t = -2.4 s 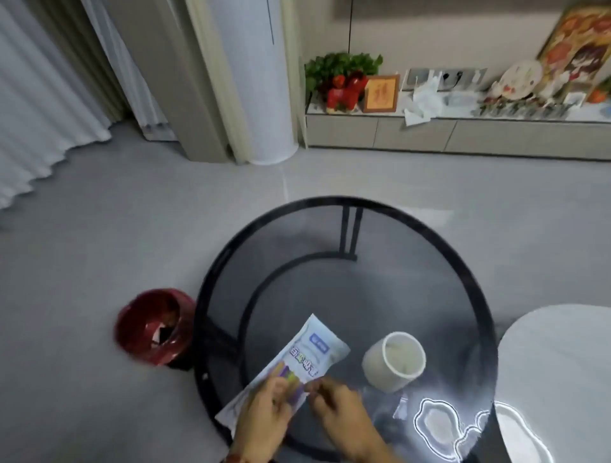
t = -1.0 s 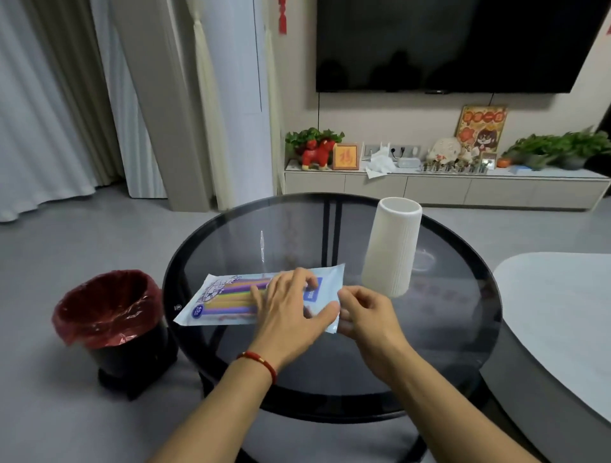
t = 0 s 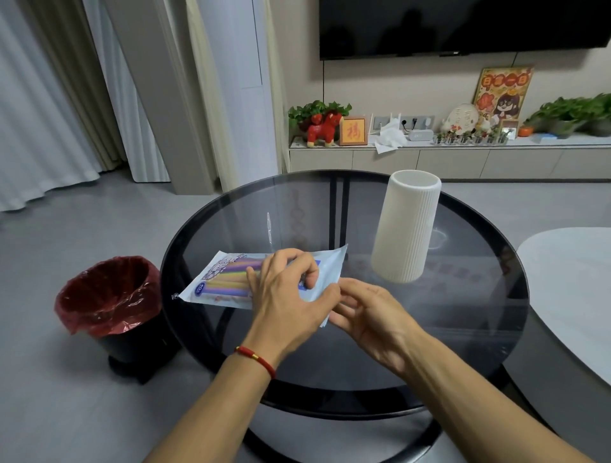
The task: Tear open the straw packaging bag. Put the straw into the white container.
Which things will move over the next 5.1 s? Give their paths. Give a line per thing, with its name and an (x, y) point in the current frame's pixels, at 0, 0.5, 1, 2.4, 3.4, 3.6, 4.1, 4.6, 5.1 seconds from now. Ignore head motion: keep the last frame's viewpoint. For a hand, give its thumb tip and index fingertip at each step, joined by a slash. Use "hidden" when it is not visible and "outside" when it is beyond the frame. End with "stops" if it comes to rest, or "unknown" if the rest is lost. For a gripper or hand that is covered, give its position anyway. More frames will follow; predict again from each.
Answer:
light blue straw packaging bag: (260, 281) (258, 283) (259, 284) (258, 274) (243, 301) (230, 304) (225, 310) (221, 313) (221, 319)
bunch of pink, purple and yellow straws: hidden hidden hidden hidden hidden (333, 290) (358, 285) (394, 272) (438, 252)
left hand: (334, 286)/(309, 289) (328, 289)/(309, 297) (328, 291)/(320, 299) (291, 298)/(290, 301) (316, 328)/(319, 276) (303, 321)/(307, 267) (308, 337)/(305, 283) (341, 295)/(333, 289) (345, 311)/(340, 307)
right hand: (324, 282)/(311, 280) (327, 281)/(315, 285) (327, 288)/(321, 292) (323, 319)/(323, 297) (317, 303)/(317, 306) (346, 293)/(345, 288) (371, 277)/(371, 278) (418, 243)/(420, 244) (396, 251)/(387, 272)

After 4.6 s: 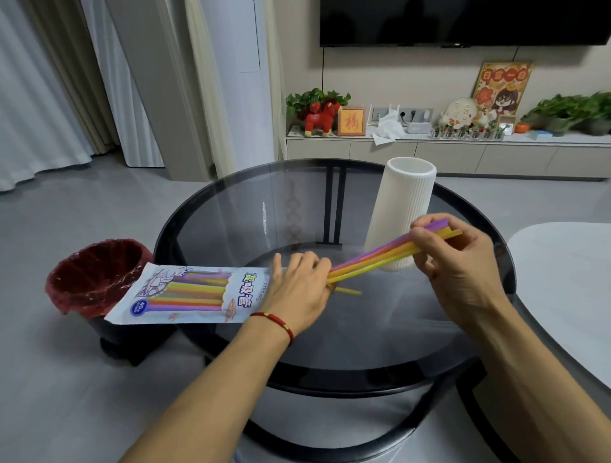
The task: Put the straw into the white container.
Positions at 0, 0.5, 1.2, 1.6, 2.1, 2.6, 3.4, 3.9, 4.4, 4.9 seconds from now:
light blue straw packaging bag: (216, 294) (215, 300) (211, 303) (220, 301) (215, 298) (218, 297) (213, 303) (216, 302) (207, 304) (204, 306)
bunch of pink, purple and yellow straws: (387, 254) (431, 237) (421, 229) (533, 149) (483, 109) (426, 158) stops
bunch of yellow, green and dark purple straws: hidden hidden hidden hidden hidden hidden (329, 285) (340, 286) (372, 267) (403, 258)
left hand: (334, 279)/(326, 273) (338, 295)/(333, 291) (343, 296)/(340, 295) (342, 291)/(349, 280) (335, 289)/(342, 279) (323, 352)/(321, 267) (325, 327)/(315, 247) (326, 331)/(322, 259) (322, 284)/(314, 285) (327, 296)/(323, 292)
right hand: (411, 227)/(413, 229) (390, 237)/(380, 257) (395, 240)/(389, 263) (483, 143)/(471, 152) (415, 134)/(418, 148) (441, 206)/(431, 207) (347, 278)/(351, 280) (346, 281)/(349, 282) (437, 221)/(393, 239) (381, 251)/(370, 269)

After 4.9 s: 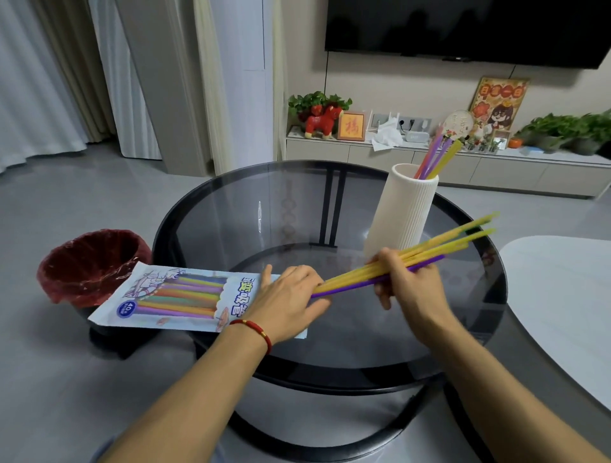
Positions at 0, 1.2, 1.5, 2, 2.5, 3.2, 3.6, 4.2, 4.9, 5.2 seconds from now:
light blue straw packaging bag: (204, 300) (207, 302) (221, 303) (220, 303) (221, 303) (228, 298) (215, 269) (229, 293) (217, 292) (217, 297)
bunch of yellow, green and dark purple straws: (403, 262) (424, 239) (472, 222) (514, 93) (427, 159) (421, 161) stops
bunch of lilac, green and yellow straws: hidden hidden hidden hidden hidden hidden hidden (342, 289) (392, 262) (405, 260)
left hand: (327, 295)/(323, 291) (339, 302)/(335, 291) (341, 283)/(344, 275) (331, 275)/(337, 266) (326, 276)/(331, 267) (309, 330)/(318, 259) (280, 311)/(328, 256) (285, 318)/(323, 254) (331, 283)/(326, 276) (338, 293)/(334, 278)
right hand: (382, 253)/(371, 270) (387, 252)/(386, 270) (410, 225)/(401, 237) (451, 131)/(446, 147) (436, 113)/(460, 103) (360, 269)/(351, 277) (328, 288)/(319, 301) (337, 284)/(335, 285) (455, 239)/(411, 240) (350, 262)/(344, 277)

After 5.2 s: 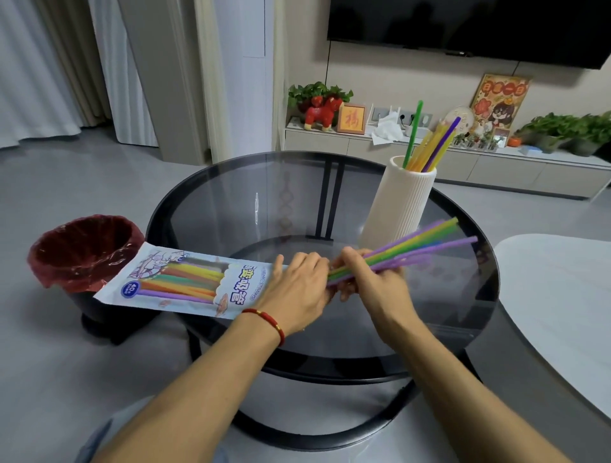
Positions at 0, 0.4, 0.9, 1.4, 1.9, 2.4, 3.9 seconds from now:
light blue straw packaging bag: (210, 285) (196, 286) (198, 285) (206, 286) (205, 285) (206, 285) (225, 257)
bunch of lilac, green and yellow straws: (399, 253) (418, 203) (408, 232) (561, 139) (452, 115) hidden (438, 155)
left hand: (331, 284)/(328, 269) (317, 293)/(315, 275) (317, 294)/(319, 278) (323, 289)/(328, 267) (323, 288)/(329, 268) (321, 286)/(329, 268) (284, 301)/(323, 245)
right hand: (344, 254)/(338, 269) (390, 214)/(389, 232) (375, 250)/(374, 271) (496, 129)/(480, 139) (415, 135)/(427, 148) (409, 130)/(419, 103) (345, 271)/(326, 289)

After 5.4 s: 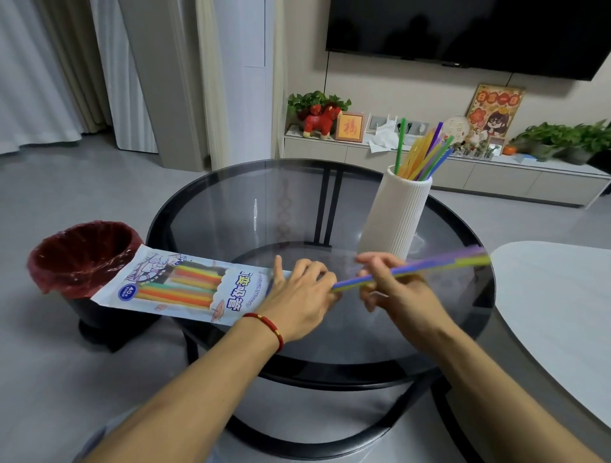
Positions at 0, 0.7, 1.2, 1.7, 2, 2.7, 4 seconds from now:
bunch of blue, yellow, purple and pink straws: (411, 269) (413, 220) (381, 239) (515, 197) (525, 125) (433, 149) (426, 164)
left hand: (336, 291)/(329, 286) (328, 293)/(328, 266) (335, 300)/(349, 289) (324, 283)/(337, 264) (323, 282)/(336, 262) (318, 278)/(331, 258) (281, 334)/(301, 261)
right hand: (371, 253)/(358, 265) (383, 222)/(385, 246) (350, 250)/(365, 271) (452, 177)/(442, 192) (456, 133)/(444, 151) (419, 121)/(427, 136) (358, 257)/(353, 271)

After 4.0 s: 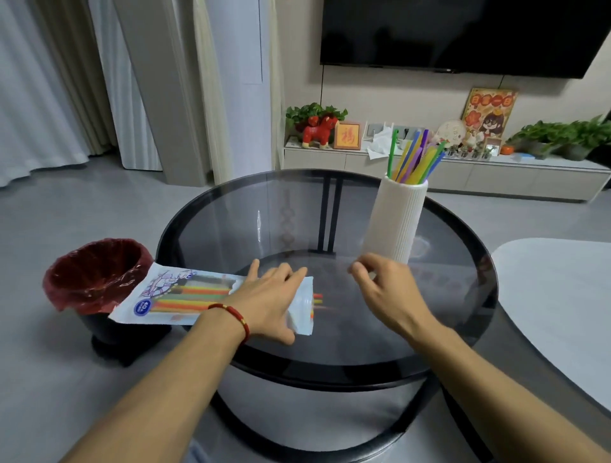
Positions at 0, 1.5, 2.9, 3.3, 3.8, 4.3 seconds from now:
light blue straw packaging bag: (214, 300) (227, 296) (221, 294) stops
bunch of pink, orange and yellow straws: hidden (353, 292) (434, 210) (392, 226) (511, 165) (456, 110)
left hand: (289, 338)/(305, 267) (311, 335)/(324, 266) (333, 304)/(323, 301) (330, 303)/(321, 301) (334, 299)/(328, 290) (335, 299)/(329, 290)
right hand: (360, 261)/(356, 274) (369, 282)/(366, 278) (403, 210)/(401, 229) (371, 239)/(370, 254) (477, 151)/(465, 162) (426, 135)/(425, 148)

